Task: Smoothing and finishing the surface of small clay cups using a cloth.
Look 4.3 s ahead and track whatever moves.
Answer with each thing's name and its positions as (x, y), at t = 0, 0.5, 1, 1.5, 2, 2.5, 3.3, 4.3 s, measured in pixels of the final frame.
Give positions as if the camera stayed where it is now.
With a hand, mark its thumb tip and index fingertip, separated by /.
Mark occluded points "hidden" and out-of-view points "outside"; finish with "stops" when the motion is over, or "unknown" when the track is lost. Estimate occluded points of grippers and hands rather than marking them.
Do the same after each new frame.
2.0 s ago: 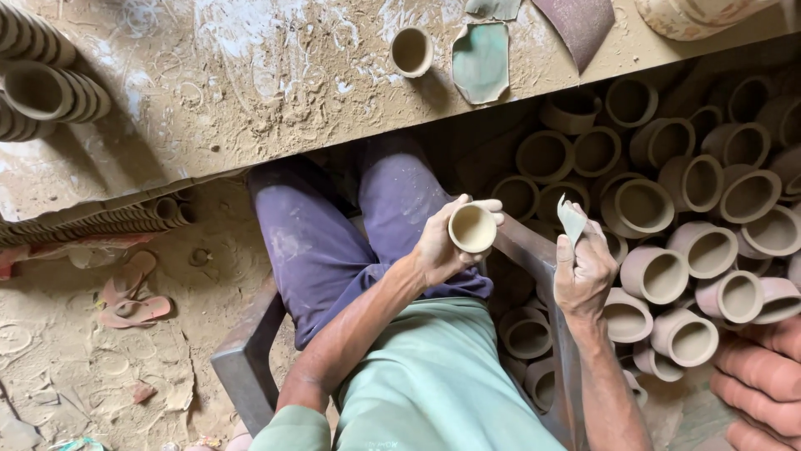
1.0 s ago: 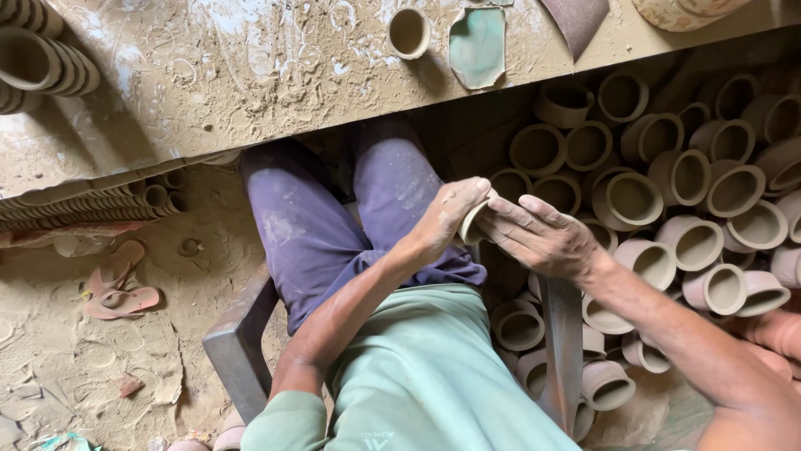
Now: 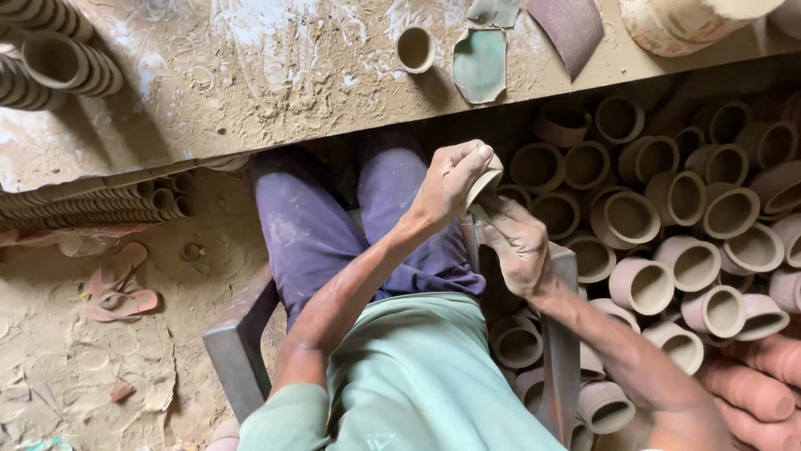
small clay cup: (483, 185) (485, 182) (456, 156) (487, 182) (469, 200) (424, 176) (357, 140) (100, 67)
small grey-green cloth scrap: (481, 210) (501, 205) (526, 198) (512, 201) (500, 204) (499, 177) (544, 187) (542, 183)
left hand: (486, 149)/(489, 177) (490, 147)/(496, 170) (454, 113)/(481, 145) (493, 149)/(502, 178) (488, 190)/(494, 170) (501, 151)/(488, 135) (296, 133)/(331, 111) (101, 82)/(96, 89)
right hand: (481, 230)/(472, 212) (488, 209)/(487, 190) (540, 220)/(510, 191) (480, 221)/(479, 208) (505, 207)/(469, 203) (527, 166)/(496, 156) (547, 203)/(539, 177) (544, 199)/(539, 178)

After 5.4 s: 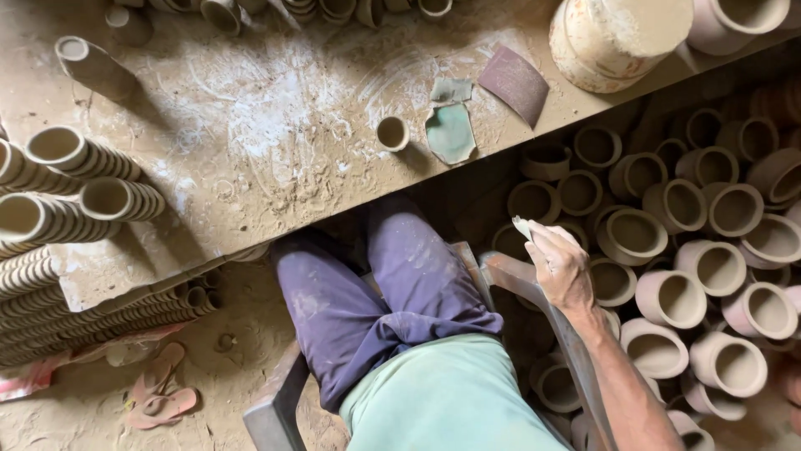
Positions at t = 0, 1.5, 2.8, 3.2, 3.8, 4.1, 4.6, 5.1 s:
small clay cup: (392, 133) (392, 133) (392, 133) (392, 133) (382, 142) (405, 188) (431, 229) (441, 241)
small clay cup: hidden hidden outside (258, 57) (229, 109) stops
small grey-green cloth scrap: (522, 227) (512, 232) hidden (490, 209) (488, 233) (484, 237) (476, 240) (474, 240)
left hand: (284, 168)/(274, 158) (373, 223)/(363, 179) outside (281, 85)/(275, 80) (371, 155)/(368, 132) (360, 182)/(412, 188) (388, 223)/(425, 216) (403, 239)/(431, 232)

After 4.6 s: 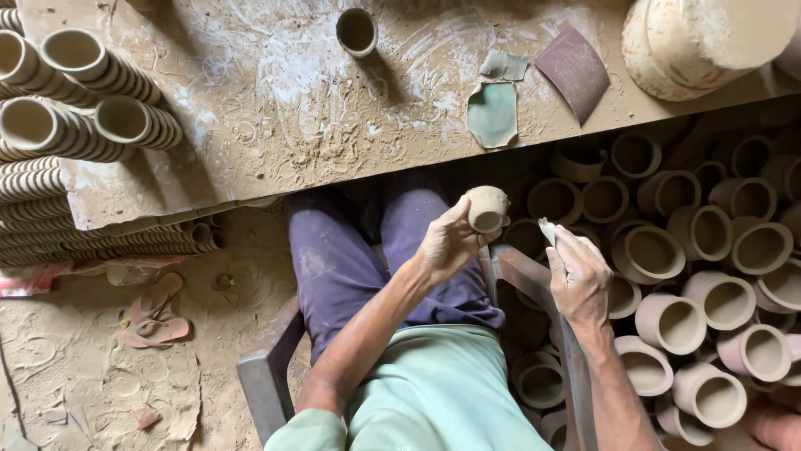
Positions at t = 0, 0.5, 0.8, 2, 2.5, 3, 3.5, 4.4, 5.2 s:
small clay cup: (486, 209) (496, 224) (508, 230) (508, 241) (506, 238) (501, 226) (491, 215) (509, 216) (509, 205)
small grey-green cloth scrap: (547, 231) (542, 231) (540, 230) (538, 230) (541, 231) (548, 230) (526, 221) (524, 203) (526, 198)
left hand: (462, 195)/(497, 195) (478, 215)/(502, 213) (494, 243)/(504, 230) (503, 271)/(499, 215) (480, 240)/(501, 217) (464, 214)/(506, 215) (487, 248)/(503, 236) (491, 237)/(518, 228) (495, 227)/(517, 217)
right hand: (550, 248)/(552, 231) (544, 248)/(546, 232) (541, 246)/(544, 229) (539, 246)/(541, 227) (541, 247)/(543, 228) (548, 245)/(550, 227) (540, 229)/(526, 205) (547, 219)/(521, 202) (543, 215)/(521, 201)

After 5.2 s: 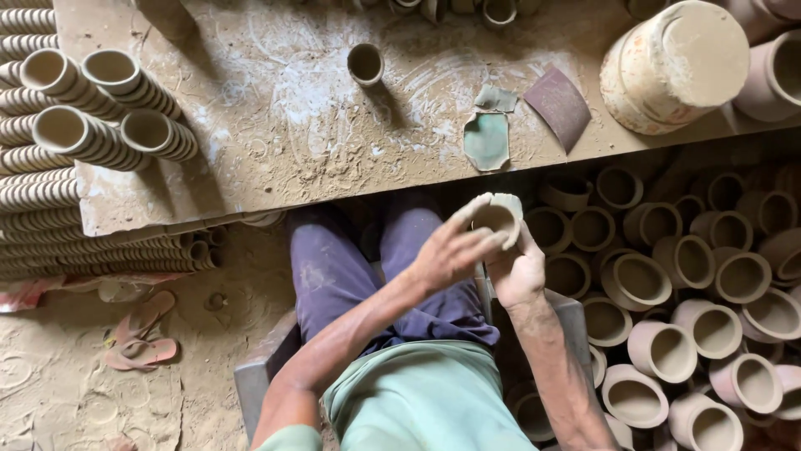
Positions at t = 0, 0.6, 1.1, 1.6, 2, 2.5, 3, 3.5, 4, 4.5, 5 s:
small clay cup: (494, 225) (469, 197) (473, 197) (467, 192) (488, 226) (472, 201) (458, 184) (453, 179) (467, 200) (465, 200) (482, 204)
small grey-green cloth scrap: (507, 207) (512, 212) (492, 219) (498, 212) (489, 202) (494, 210) (484, 208) (484, 201) (521, 197) (486, 190) (498, 179)
left hand: (478, 231)/(498, 220) (454, 196)/(472, 187) (474, 225)/(487, 216) (471, 218)/(487, 216) (472, 231)/(489, 219) (469, 223)/(482, 209) (467, 223)/(483, 207) (457, 200)/(461, 189) (449, 203)/(469, 190) (458, 217)/(471, 197) (478, 222)/(477, 211)
right hand: (522, 223)/(503, 210) (530, 217)/(515, 199) (507, 220)/(489, 203) (515, 211)/(492, 194) (512, 212)/(488, 194) (508, 211)/(483, 196) (504, 204)/(485, 185) (508, 200)/(489, 187) (528, 214)/(520, 186) (469, 229)/(491, 190) (497, 216)/(505, 171)

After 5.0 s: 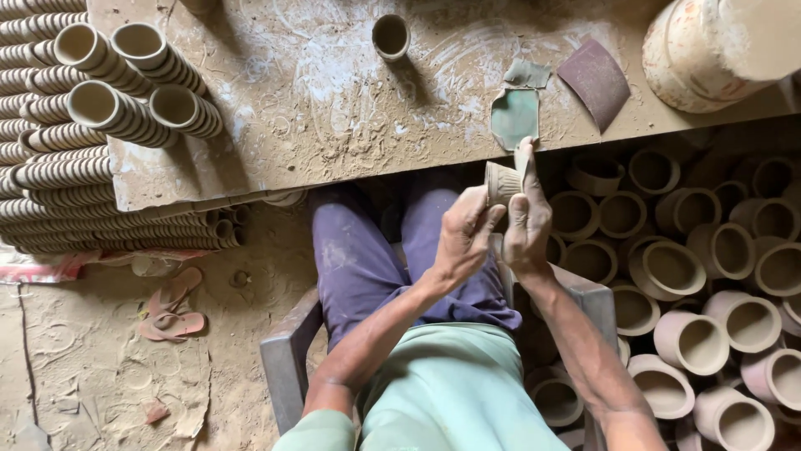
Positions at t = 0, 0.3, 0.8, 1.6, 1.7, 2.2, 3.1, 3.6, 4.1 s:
small clay cup: (503, 184) (493, 179) (477, 181) (495, 189) (483, 160) (483, 156) (454, 152) (410, 160) (414, 165)
small grey-green cloth scrap: (522, 158) (518, 162) (512, 169) (500, 161) (507, 181) (510, 172) (492, 141) (462, 110) (451, 103)
left hand: (498, 203)/(498, 191) (490, 195)/(486, 187) (457, 182)/(480, 170) (490, 200)/(503, 186) (489, 195)/(502, 182) (490, 189)/(501, 178) (437, 152)/(454, 141) (387, 164)/(407, 151) (395, 168)/(416, 157)
right hand: (519, 197)/(530, 149) (512, 188)/(512, 147) (538, 176)/(515, 147) (532, 175)/(498, 161) (530, 176)/(500, 160) (530, 166)/(499, 155) (517, 130)/(493, 120) (474, 103)/(464, 94) (457, 104)/(462, 78)

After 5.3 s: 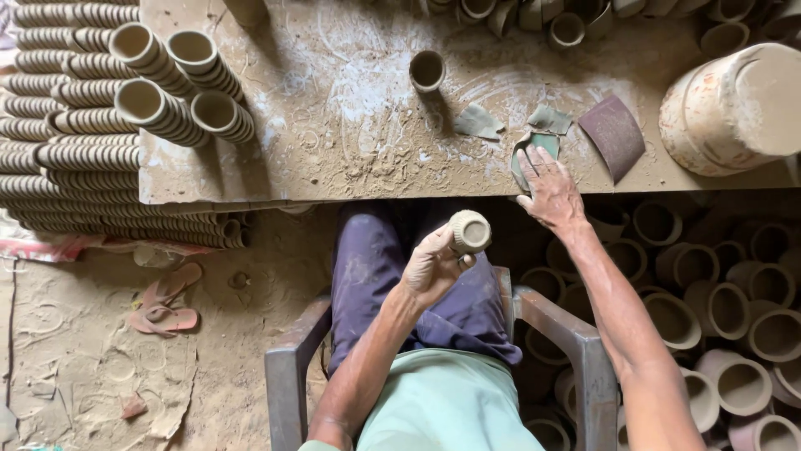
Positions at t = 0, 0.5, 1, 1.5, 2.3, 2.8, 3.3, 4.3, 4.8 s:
small clay cup: (469, 232) (473, 234) (483, 206) (529, 232) (518, 203) (547, 230) (561, 261) (530, 236) (533, 244)
green and grey sanding pad: (536, 157) (536, 154) (553, 198) (555, 232) (550, 237) (576, 240) (578, 227) (574, 242) (570, 241)
left hand: (448, 228)/(467, 221) (450, 229)/(471, 223) (477, 221)/(488, 212) (527, 254)/(534, 244) (518, 242)/(540, 234) (528, 246)/(555, 237) (542, 270)/(558, 256) (518, 258)/(531, 239) (515, 271)/(538, 261)
right hand: (513, 201)/(521, 150) (519, 192)/(518, 154) (587, 202)/(566, 190) (571, 239)/(538, 214) (581, 233)/(531, 217) (613, 240)/(558, 209) (622, 235)/(575, 204) (593, 262)/(573, 232) (566, 265)/(568, 213)

